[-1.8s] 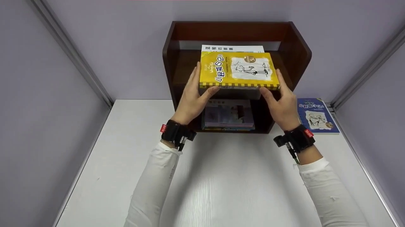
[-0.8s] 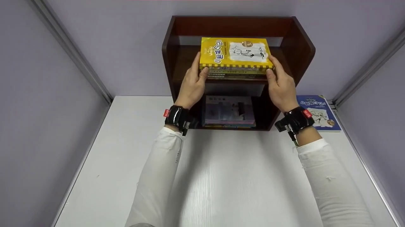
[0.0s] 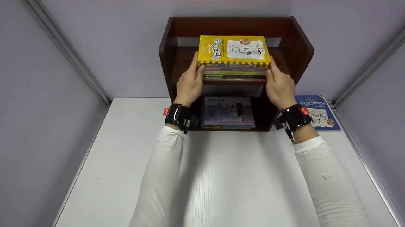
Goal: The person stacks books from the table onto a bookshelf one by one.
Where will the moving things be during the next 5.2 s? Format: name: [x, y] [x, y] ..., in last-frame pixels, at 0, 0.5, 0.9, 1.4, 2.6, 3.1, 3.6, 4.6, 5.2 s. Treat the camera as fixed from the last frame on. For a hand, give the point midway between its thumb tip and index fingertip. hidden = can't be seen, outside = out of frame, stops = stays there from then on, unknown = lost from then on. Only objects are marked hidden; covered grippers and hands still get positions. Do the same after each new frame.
blue book: [317, 113] [317, 113] [317, 113] [317, 113] [317, 113] [317, 113] [312, 119] [306, 135] [308, 138]
left hand: [200, 58] [199, 59] [199, 59] [197, 61] [215, 135] [219, 162] [220, 168] [223, 179] [221, 177]
right hand: [269, 61] [268, 61] [268, 61] [270, 69] [303, 120] [303, 129] [300, 136] [301, 146] [311, 149]

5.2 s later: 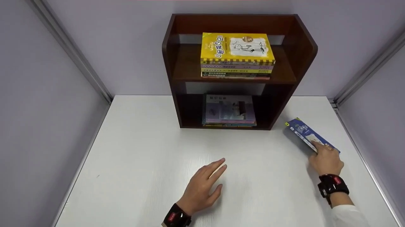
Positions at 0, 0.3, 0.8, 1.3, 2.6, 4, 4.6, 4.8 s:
blue book: [311, 136] [311, 139] [282, 147] [244, 154] [233, 139] [232, 113] stops
left hand: [223, 175] [223, 173] [229, 167] [215, 148] [206, 135] [213, 117] stops
right hand: [313, 148] [321, 152] [296, 160] [257, 167] [253, 151] [250, 119] stops

